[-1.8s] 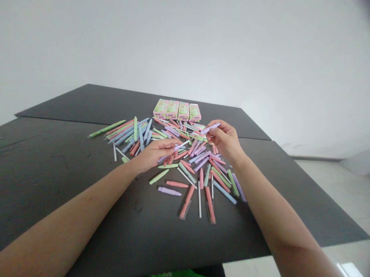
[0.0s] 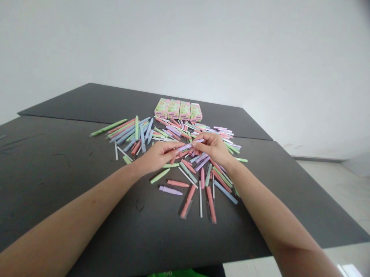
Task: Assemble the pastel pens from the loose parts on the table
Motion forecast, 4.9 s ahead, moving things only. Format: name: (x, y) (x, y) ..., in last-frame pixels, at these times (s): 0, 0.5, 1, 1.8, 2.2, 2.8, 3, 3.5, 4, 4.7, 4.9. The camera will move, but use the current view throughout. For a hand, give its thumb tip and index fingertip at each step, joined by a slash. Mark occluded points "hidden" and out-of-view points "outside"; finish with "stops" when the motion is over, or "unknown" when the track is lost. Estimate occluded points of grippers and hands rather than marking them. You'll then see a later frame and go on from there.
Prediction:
purple tapered pen front barrel: (193, 144) (193, 146) (195, 146) (194, 147) (191, 147) (191, 147) (190, 147) (189, 148) (186, 148) (142, 123) (140, 124)
left hand: (181, 153)/(188, 146) (181, 154)/(189, 151) (179, 154)/(187, 149) (181, 153)/(188, 152) (180, 152)/(187, 149) (178, 152)/(185, 147) (178, 152)/(185, 148) (177, 152)/(184, 147) (175, 150)/(183, 146) (136, 134)/(141, 122) (135, 135)/(139, 122)
right hand: (192, 145)/(193, 146) (193, 146)/(193, 151) (195, 149)/(192, 147) (193, 148)/(193, 153) (194, 142)/(193, 154) (194, 141)/(198, 155) (195, 151)/(192, 144) (191, 146)/(192, 152) (189, 147)/(191, 149) (191, 143)/(191, 144) (188, 143)/(185, 143)

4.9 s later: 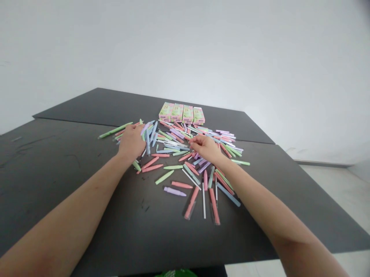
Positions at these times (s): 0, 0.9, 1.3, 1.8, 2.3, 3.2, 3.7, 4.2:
green pen rear barrel with clip: (165, 135) (164, 133) (169, 135) (165, 136) (153, 131) (153, 131) (149, 134) (150, 135)
left hand: (141, 137)/(145, 125) (146, 137)/(155, 129) (163, 133)/(166, 121) (162, 131)/(163, 122) (147, 122)/(149, 117) (147, 122)/(149, 118) stops
right hand: (192, 145)/(189, 146) (168, 135)/(169, 137) (169, 139)/(170, 140) (168, 143)/(168, 144) (172, 143)/(170, 142) (190, 140)/(189, 141) (174, 139)/(166, 138) (186, 141)/(179, 142)

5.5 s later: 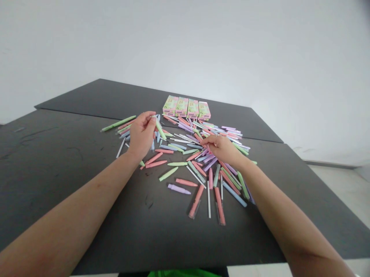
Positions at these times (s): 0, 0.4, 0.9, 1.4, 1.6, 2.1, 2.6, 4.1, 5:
green pen rear barrel with clip: (161, 130) (164, 130) (164, 131) (164, 130) (162, 129) (170, 134) (186, 153) (186, 148) (185, 138)
small green and white pen clicker: hidden hidden hidden hidden (195, 138) (198, 139) (194, 140) (199, 145) (197, 146)
left hand: (156, 119)/(157, 115) (162, 122)/(163, 118) (162, 122)/(163, 118) (161, 122)/(161, 118) (159, 120)/(159, 116) (169, 124)/(170, 119) (191, 142)/(198, 136) (189, 138)/(192, 133) (181, 131)/(179, 129)
right hand: (212, 145)/(200, 145) (208, 152)/(194, 149) (201, 149)/(194, 151) (195, 148)/(195, 151) (196, 145)/(195, 146) (201, 142)/(201, 144) (197, 146)/(196, 144) (199, 148)/(196, 143) (199, 150)/(195, 139)

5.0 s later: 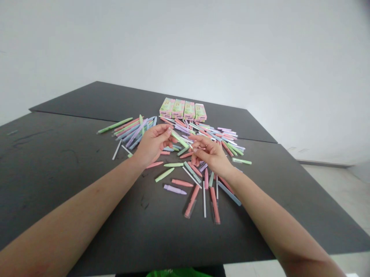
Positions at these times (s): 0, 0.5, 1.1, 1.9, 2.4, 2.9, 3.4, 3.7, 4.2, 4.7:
green pen rear barrel with clip: (180, 139) (181, 141) (183, 141) (184, 141) (187, 143) (186, 138) (186, 136) (186, 136) (185, 136) (187, 141)
white pen refill: (192, 178) (192, 178) (192, 178) (192, 178) (192, 178) (192, 178) (185, 170) (197, 175) (206, 132) (202, 138)
left hand: (176, 132)/(174, 131) (177, 133)/(175, 131) (179, 134)/(176, 132) (180, 134)/(176, 133) (179, 141)/(178, 138) (180, 141)/(182, 139) (180, 140)/(182, 139) (180, 140)/(182, 139) (179, 141)/(180, 141) (182, 144)/(184, 143)
right hand: (193, 151)/(189, 140) (190, 151)/(192, 145) (193, 151)/(192, 146) (194, 148)/(192, 145) (196, 148)/(194, 144) (189, 160)/(190, 163) (188, 171)/(190, 173) (193, 163)/(195, 166) (221, 132)/(221, 131) (209, 137)/(209, 137)

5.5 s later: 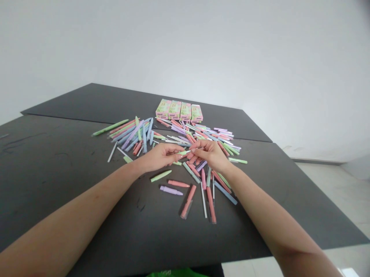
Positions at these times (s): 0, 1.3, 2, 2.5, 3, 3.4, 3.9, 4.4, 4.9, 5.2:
green pen rear barrel with clip: (181, 154) (166, 134) (147, 124) (126, 134) (126, 137) (136, 141) (161, 146) (166, 152) stops
white pen refill: (191, 151) (174, 126) (150, 116) (120, 125) (119, 128) (135, 135) (170, 142) (175, 148) stops
tiny metal pen spring: hidden hidden hidden hidden hidden (167, 142) (190, 135) (189, 138) (188, 141) (188, 142)
left hand: (185, 157)/(188, 157) (169, 137)/(171, 134) (152, 129)/(154, 125) (129, 139)/(135, 132) (130, 141)/(137, 135) (139, 145)/(145, 140) (165, 150)/(169, 147) (169, 157)/(175, 152) stops
right hand: (190, 150)/(191, 151) (190, 159)/(185, 161) (171, 161)/(161, 161) (125, 173)/(129, 170) (132, 168)/(134, 168) (166, 145)/(168, 145) (193, 136)/(191, 132) (194, 139)/(192, 136) (191, 143)/(188, 140) (192, 144)/(189, 141)

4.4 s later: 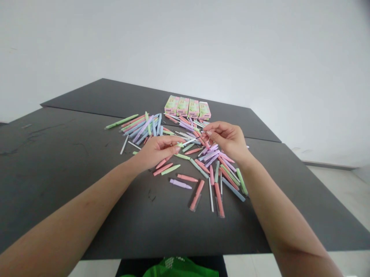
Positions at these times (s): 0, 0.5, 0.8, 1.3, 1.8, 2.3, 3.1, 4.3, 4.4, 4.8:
tiny metal pen spring: (202, 132) (201, 135) (200, 136) (197, 138) (195, 141) (194, 140) hidden hidden hidden hidden
green tapered pen front barrel: (171, 169) (171, 169) (171, 169) (171, 169) (171, 169) (171, 169) (171, 169) (210, 133) (209, 134) (206, 136)
right hand: (207, 133)/(204, 131) (204, 137)/(201, 134) (205, 138)/(201, 135) (200, 142)/(197, 138) (195, 144)/(195, 143) (193, 142)/(195, 142) (180, 161)/(177, 161) (211, 137)/(208, 134) (212, 138)/(207, 135) (208, 141)/(203, 137)

